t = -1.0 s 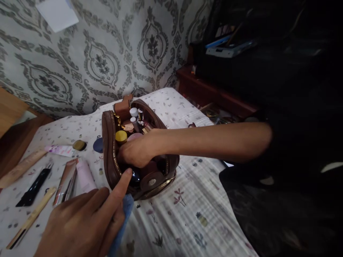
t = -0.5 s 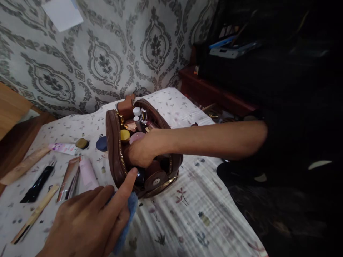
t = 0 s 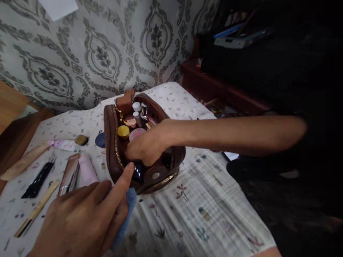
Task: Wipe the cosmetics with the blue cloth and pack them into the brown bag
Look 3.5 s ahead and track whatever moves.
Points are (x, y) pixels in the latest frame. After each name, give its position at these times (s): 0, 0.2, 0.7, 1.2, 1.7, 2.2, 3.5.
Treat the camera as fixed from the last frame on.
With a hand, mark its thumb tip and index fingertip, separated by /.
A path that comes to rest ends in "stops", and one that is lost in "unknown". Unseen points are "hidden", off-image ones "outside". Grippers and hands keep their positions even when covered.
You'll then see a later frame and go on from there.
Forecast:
blue cloth: (126, 211) (126, 210) (127, 212) (126, 214) (123, 210) (120, 208) (87, 181)
black-lidded cosmetic jar: hidden hidden hidden (127, 159) (130, 151) (130, 151) hidden
left hand: (118, 197)/(134, 166) (117, 194)/(134, 165) (121, 195)/(140, 164) (121, 196)/(136, 164) unknown

